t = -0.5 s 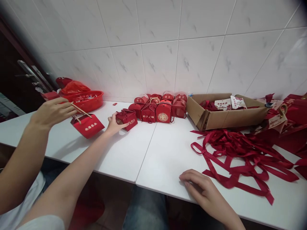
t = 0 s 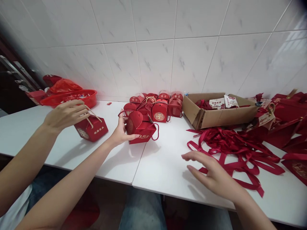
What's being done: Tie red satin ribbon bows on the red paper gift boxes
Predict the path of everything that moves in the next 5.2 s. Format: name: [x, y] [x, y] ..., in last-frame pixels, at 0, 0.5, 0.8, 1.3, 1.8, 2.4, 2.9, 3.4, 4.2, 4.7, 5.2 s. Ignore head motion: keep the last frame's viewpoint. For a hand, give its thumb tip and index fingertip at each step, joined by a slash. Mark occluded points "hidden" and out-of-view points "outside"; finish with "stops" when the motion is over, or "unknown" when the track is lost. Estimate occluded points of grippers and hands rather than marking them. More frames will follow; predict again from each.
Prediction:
red paper gift box with red cord handles: hidden [178, 138] [177, 139] [176, 137] [172, 132] [176, 134] stops
red satin ribbon: hidden [208, 164] [208, 164] [205, 159] [205, 158] [219, 127] [220, 127] [200, 126] [204, 133] stops
right hand: [190, 166]/[183, 159] [191, 133]/[192, 139] [188, 132]/[191, 137] [195, 127]/[193, 134] [193, 136]/[196, 139] [203, 99]/[199, 100] [205, 105]/[202, 111] [210, 124]/[207, 118] [188, 120]/[200, 124] [193, 122]/[205, 126] [189, 123]/[204, 123]

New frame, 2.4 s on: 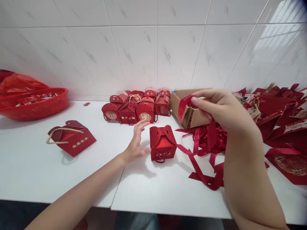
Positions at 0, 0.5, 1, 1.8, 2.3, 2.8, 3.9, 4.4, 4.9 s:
red satin ribbon: [212, 134] [213, 136] [190, 131] [194, 139] [195, 138] [195, 140] [178, 130] [179, 140] [179, 141]
left hand: [153, 147]/[151, 123] [157, 104]/[144, 116] [162, 119]/[152, 129] [161, 127]/[158, 129] [165, 136]/[162, 138] [165, 133]/[163, 136] [163, 138]/[153, 132] [154, 135]/[151, 128] [154, 134]/[152, 126]
right hand: [192, 100]/[187, 101] [194, 109]/[191, 115] [200, 128]/[197, 121] [176, 125]/[189, 128] [182, 127]/[195, 130] [177, 128]/[194, 127] [221, 84]/[209, 88] [161, 130]/[169, 136] [162, 134]/[175, 135]

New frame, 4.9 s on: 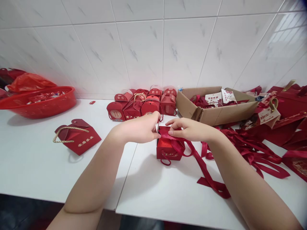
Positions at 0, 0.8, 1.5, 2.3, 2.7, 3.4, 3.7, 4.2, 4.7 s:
red paper gift box with red cord handles: [170, 144] [170, 145] [171, 143] [171, 143] [171, 143] [174, 148] [175, 156] [175, 160] [175, 160]
red satin ribbon: [188, 143] [188, 143] [182, 132] [178, 129] [184, 127] [182, 133] [180, 135] [180, 114] [183, 108]
left hand: [161, 135]/[159, 126] [161, 128]/[155, 131] [126, 73]/[125, 82] [118, 66]/[123, 77] [146, 87]/[140, 78] [162, 71]/[166, 60] [164, 70]/[166, 47] [201, 88]/[201, 84] [196, 92]/[185, 91]
right hand: [170, 135]/[184, 137] [166, 130]/[172, 136] [191, 135]/[185, 125] [203, 110]/[197, 107] [206, 120]/[192, 113] [223, 84]/[212, 100] [224, 83]/[219, 93] [197, 95]/[192, 98] [191, 99]/[185, 109]

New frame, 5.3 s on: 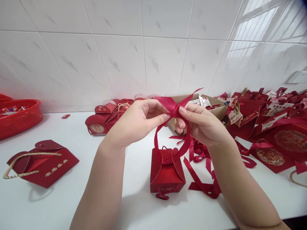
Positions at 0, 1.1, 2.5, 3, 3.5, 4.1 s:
red paper gift box with red cord handles: [167, 171] [167, 171] [167, 171] [163, 176] [164, 176] [165, 182]
red satin ribbon: [174, 112] [169, 122] [164, 166] stops
left hand: [174, 115]/[176, 115] [167, 122]/[171, 122] [155, 177]/[154, 158] [157, 168]/[156, 155] unknown
right hand: [179, 109]/[181, 121] [177, 121]/[180, 132] [186, 169]/[183, 141] [169, 175]/[165, 148] [175, 167]/[184, 170] [181, 164]/[191, 172]

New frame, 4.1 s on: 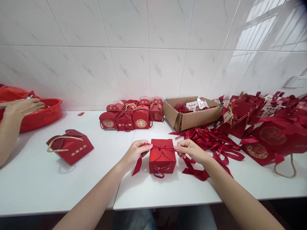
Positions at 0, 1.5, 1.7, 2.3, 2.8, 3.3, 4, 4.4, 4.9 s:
red satin ribbon: [162, 148] [167, 142] [167, 142] [159, 143] [162, 140] [162, 141] [160, 141] [161, 143] [163, 142]
left hand: [153, 145]/[144, 151] [164, 133]/[164, 134] [154, 137]/[151, 139] [160, 136]/[157, 141] [163, 145]/[163, 137] [163, 146]/[159, 142] [160, 146]/[155, 147] [159, 147]/[157, 149] [164, 149]/[162, 142]
right hand: [175, 148]/[183, 156] [167, 145]/[166, 149] [167, 146]/[166, 149] [163, 146]/[162, 151] [162, 143]/[165, 153] [162, 140]/[165, 152] [162, 145]/[162, 146] [165, 150]/[163, 148] [166, 145]/[166, 148]

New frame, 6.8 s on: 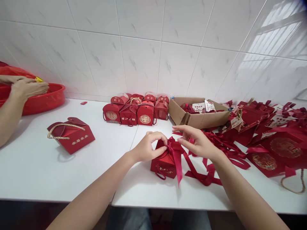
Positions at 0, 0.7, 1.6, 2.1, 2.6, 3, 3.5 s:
red satin ribbon: [173, 148] [171, 149] [170, 148] [164, 150] [166, 148] [165, 148] [168, 148]
left hand: [165, 148]/[166, 147] [158, 145]/[160, 147] [166, 149]/[165, 151] [164, 147]/[162, 148] [165, 140]/[161, 144] [163, 140]/[159, 144] [165, 141]/[156, 144]
right hand: [179, 141]/[173, 131] [184, 145]/[179, 142] [180, 141]/[177, 142] [169, 148]/[166, 148] [170, 149]/[167, 147] [170, 149]/[166, 148] [175, 145]/[172, 141]

